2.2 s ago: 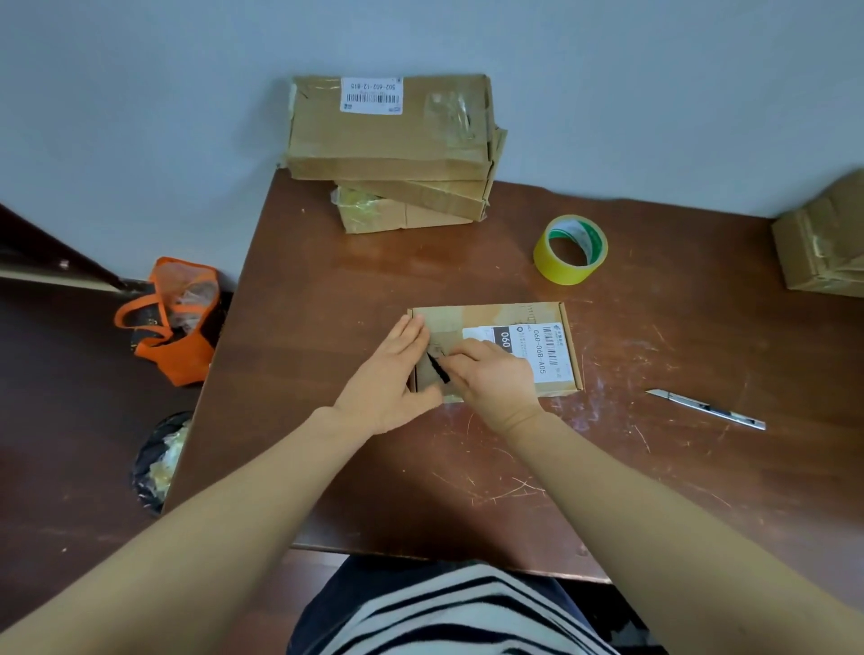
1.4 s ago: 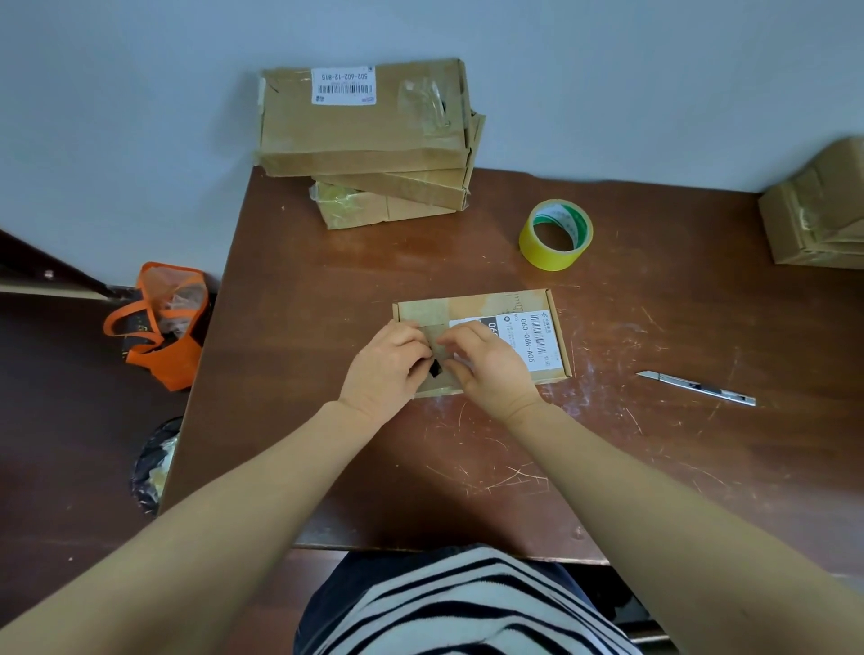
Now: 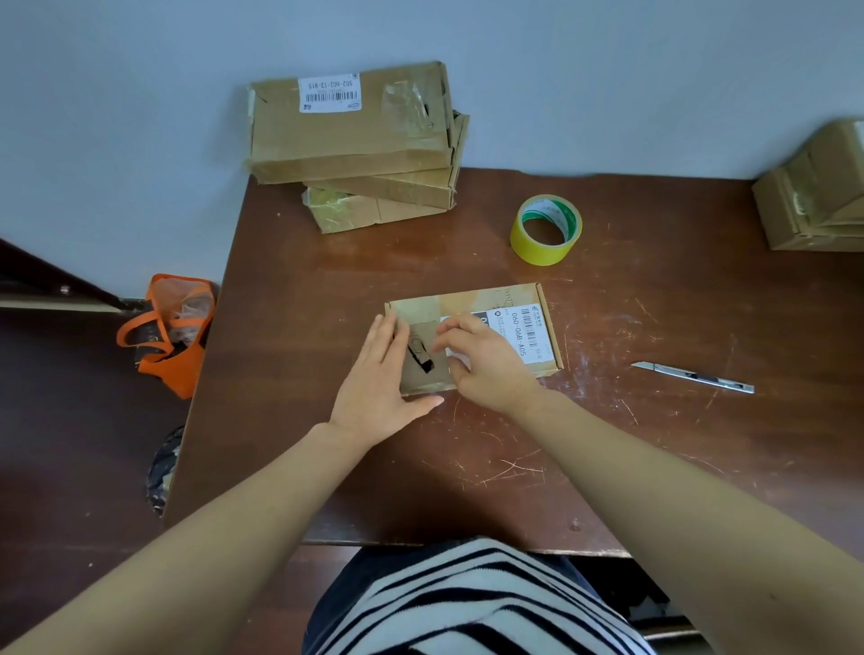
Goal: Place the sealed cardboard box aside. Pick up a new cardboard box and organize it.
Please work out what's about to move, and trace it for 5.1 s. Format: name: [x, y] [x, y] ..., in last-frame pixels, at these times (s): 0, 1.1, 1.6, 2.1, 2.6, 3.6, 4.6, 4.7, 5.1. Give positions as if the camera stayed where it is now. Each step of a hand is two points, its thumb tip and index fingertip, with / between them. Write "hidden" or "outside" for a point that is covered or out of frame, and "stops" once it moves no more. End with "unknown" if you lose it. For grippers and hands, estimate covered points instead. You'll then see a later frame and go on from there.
small cardboard box with 060 label: [474, 338] [465, 334] [449, 311] [453, 303] [453, 303] [449, 307] [446, 310] stops
silver utility knife: [694, 377] [575, 381] [545, 342] [526, 368] [506, 370] [502, 373] [497, 361] stops
left hand: [441, 394]/[402, 313] [397, 315]/[388, 333] [429, 330]/[421, 341] [434, 315]/[425, 330] [436, 317]/[426, 331] [448, 329]/[440, 337] [446, 346]/[437, 355] stops
right hand: [456, 357]/[435, 348] [572, 386]/[561, 382] [547, 357]/[533, 325] [551, 377]/[515, 369] [538, 382]/[514, 388] [512, 389]/[501, 366] [489, 366]/[498, 348] [487, 368]/[497, 348] [484, 373]/[494, 352]

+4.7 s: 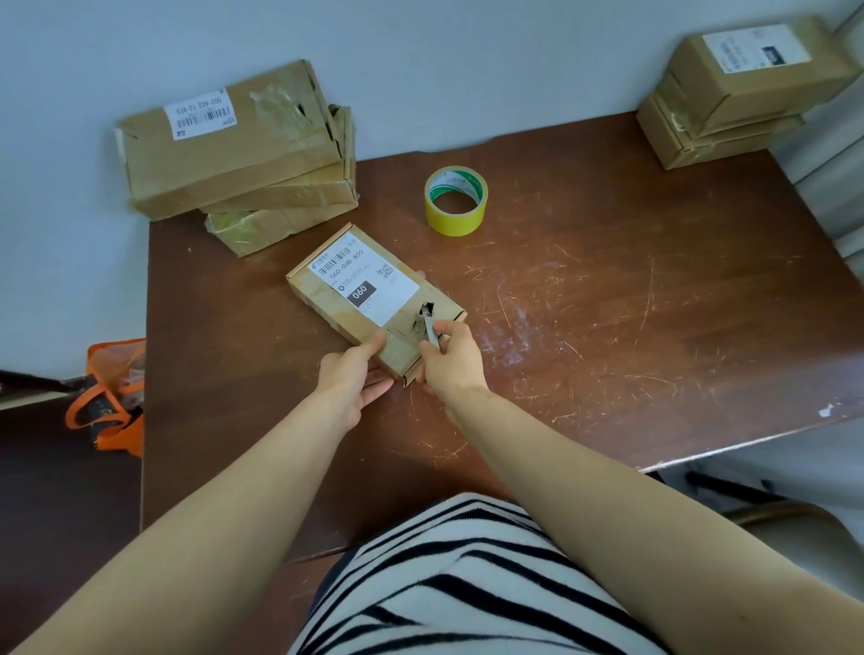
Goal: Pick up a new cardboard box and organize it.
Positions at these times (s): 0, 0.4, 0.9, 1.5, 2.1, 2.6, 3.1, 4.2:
silver utility knife: [432, 335] [428, 336] [429, 339] [440, 333] [448, 301] [513, 303] [510, 291] [510, 291]
left hand: [384, 334]/[381, 346] [384, 332]/[377, 347] [386, 333]/[378, 347] [385, 333]/[377, 347] [384, 334]/[376, 347] [379, 327]/[348, 326] [418, 316]/[414, 307] [420, 306]/[414, 307]
right hand: [427, 344]/[434, 324] [424, 350]/[432, 328] [427, 351]/[431, 328] [457, 354]/[444, 316] [481, 303]/[450, 309] [521, 325]/[523, 299] [426, 302]/[424, 280] [467, 338]/[450, 309]

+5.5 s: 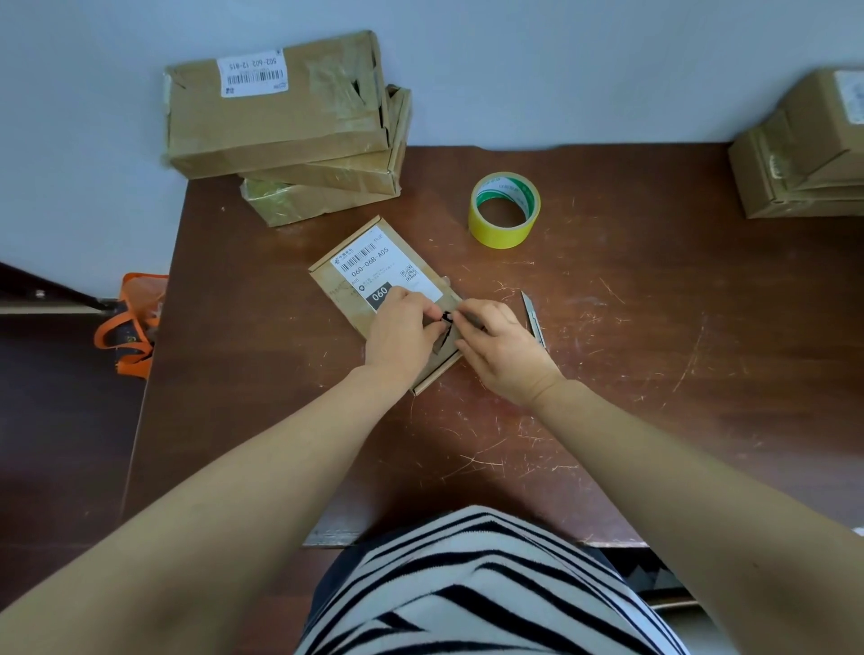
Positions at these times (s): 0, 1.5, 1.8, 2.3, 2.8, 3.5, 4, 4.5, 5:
yellow tape roll: [504, 209] [504, 209] [504, 209] [504, 209] [504, 209] [504, 210] [507, 212] [557, 255] [624, 294]
left hand: [442, 320]/[438, 314] [445, 316]/[448, 310] [445, 314]/[448, 308] [444, 317]/[445, 308] [438, 319]/[444, 312] [454, 254]/[470, 248] [468, 219]/[450, 161] [545, 221]/[546, 212] [587, 229]/[592, 243]
right hand: [468, 345]/[466, 320] [463, 333]/[453, 316] [461, 331]/[453, 313] [470, 322]/[457, 319] [481, 313]/[473, 309] [532, 239]/[508, 204] [538, 242]/[531, 225] [583, 275]/[572, 260] [661, 261]/[649, 290]

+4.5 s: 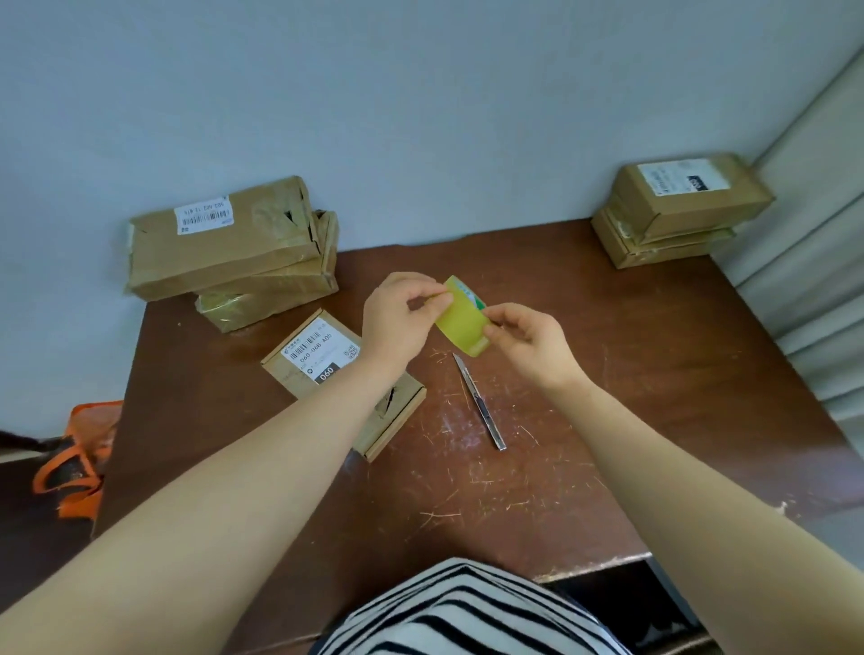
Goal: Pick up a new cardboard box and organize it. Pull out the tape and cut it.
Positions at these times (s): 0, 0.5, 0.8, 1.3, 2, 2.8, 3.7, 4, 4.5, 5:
silver utility knife: [479, 401] [479, 401] [479, 401] [479, 401] [479, 401] [479, 401] [548, 477] [606, 458] [674, 386] [666, 378]
yellow tape roll: [463, 316] [520, 338] [563, 345] [631, 395] [698, 438] [664, 416] stops
strip of clear tape: hidden hidden hidden [574, 347] [593, 402] [556, 405] [561, 404] [559, 408] [568, 408] [582, 405]
left hand: [445, 291]/[446, 285] [483, 293]/[492, 304] [542, 303]/[536, 320] [548, 312]/[551, 333] [553, 373]/[558, 392] [541, 395]/[545, 396] [553, 389]/[543, 390] [543, 396]/[536, 395] [551, 390]/[545, 393] [569, 389]/[570, 391]
right hand: [487, 329]/[477, 318] [531, 307]/[528, 330] [575, 312]/[566, 341] [624, 368]/[626, 389] [641, 403]/[681, 412] [579, 454]/[599, 396] [556, 508]/[556, 475] [607, 486]/[598, 491] [650, 386]/[669, 379] [647, 386]/[666, 402]

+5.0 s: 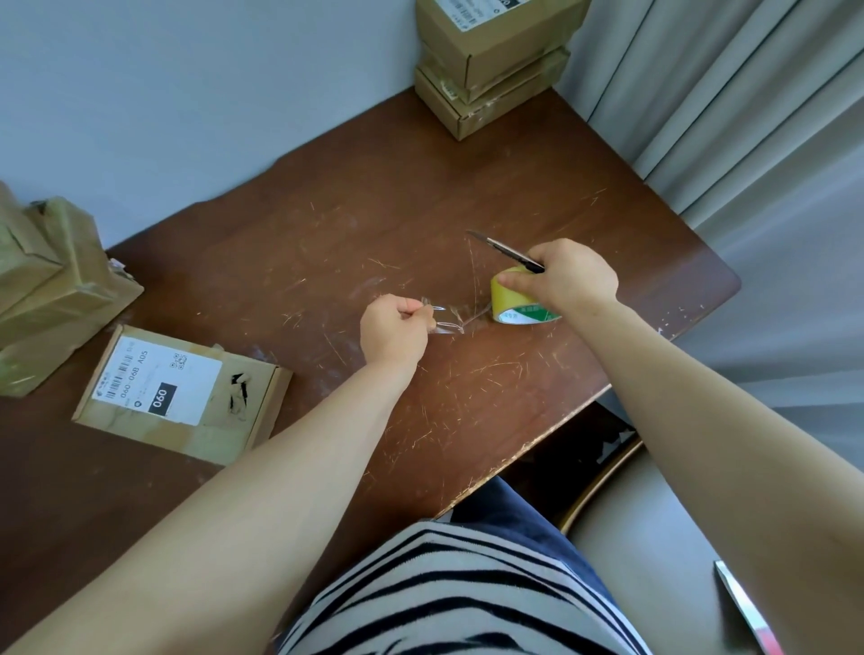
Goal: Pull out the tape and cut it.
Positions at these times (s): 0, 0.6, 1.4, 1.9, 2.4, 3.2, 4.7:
small cardboard box with 060 label: [181, 396] [181, 396] [181, 396] [181, 396] [181, 396] [186, 394] [204, 439]
silver utility knife: [514, 255] [505, 223] [484, 330] [467, 338] [461, 374] stops
strip of clear tape: [443, 317] [440, 320] [445, 317] [395, 305] [322, 368] [254, 345] [240, 360]
left hand: [426, 306]/[425, 308] [414, 315]/[418, 321] [416, 314]/[424, 315] [379, 297]/[377, 299] [280, 362]/[279, 369] [224, 407]/[225, 387] [235, 391]/[234, 396]
right hand: [499, 271]/[524, 279] [516, 235]/[508, 231] [513, 362]/[506, 337] [476, 345]/[476, 325] [351, 360]/[357, 367] [286, 353]/[291, 363] [269, 381]/[273, 378]

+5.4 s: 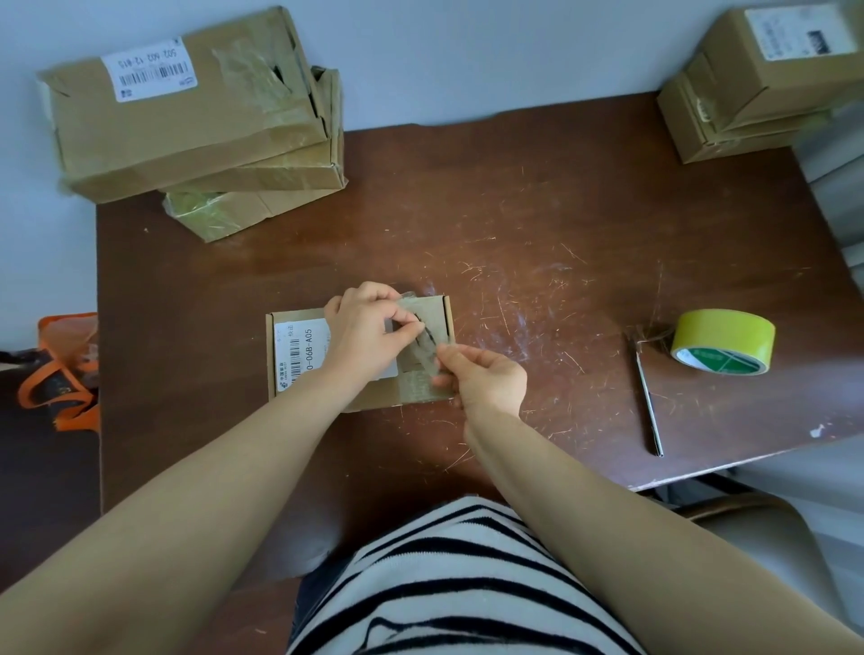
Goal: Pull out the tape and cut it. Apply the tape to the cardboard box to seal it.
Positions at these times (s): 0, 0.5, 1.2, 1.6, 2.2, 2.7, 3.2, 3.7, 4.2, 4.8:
strip of clear tape: [423, 331] [423, 327] [420, 326] [420, 326] [426, 326] [418, 327] [417, 324] [415, 317] [410, 310] [409, 309]
left hand: [419, 320]/[411, 321] [417, 320]/[410, 324] [418, 319]/[413, 322] [418, 317]/[413, 320] [416, 317]/[414, 323] [414, 312]/[412, 318] [411, 314]/[410, 319] [416, 310]/[408, 322] [405, 300]/[401, 310] [412, 311]/[400, 311]
right hand: [438, 348]/[445, 351] [439, 337]/[442, 344] [440, 344]/[437, 354] [446, 348]/[437, 351] [432, 347]/[467, 370] [418, 410]/[427, 352] [398, 382]/[421, 326] [394, 379]/[419, 323] stops

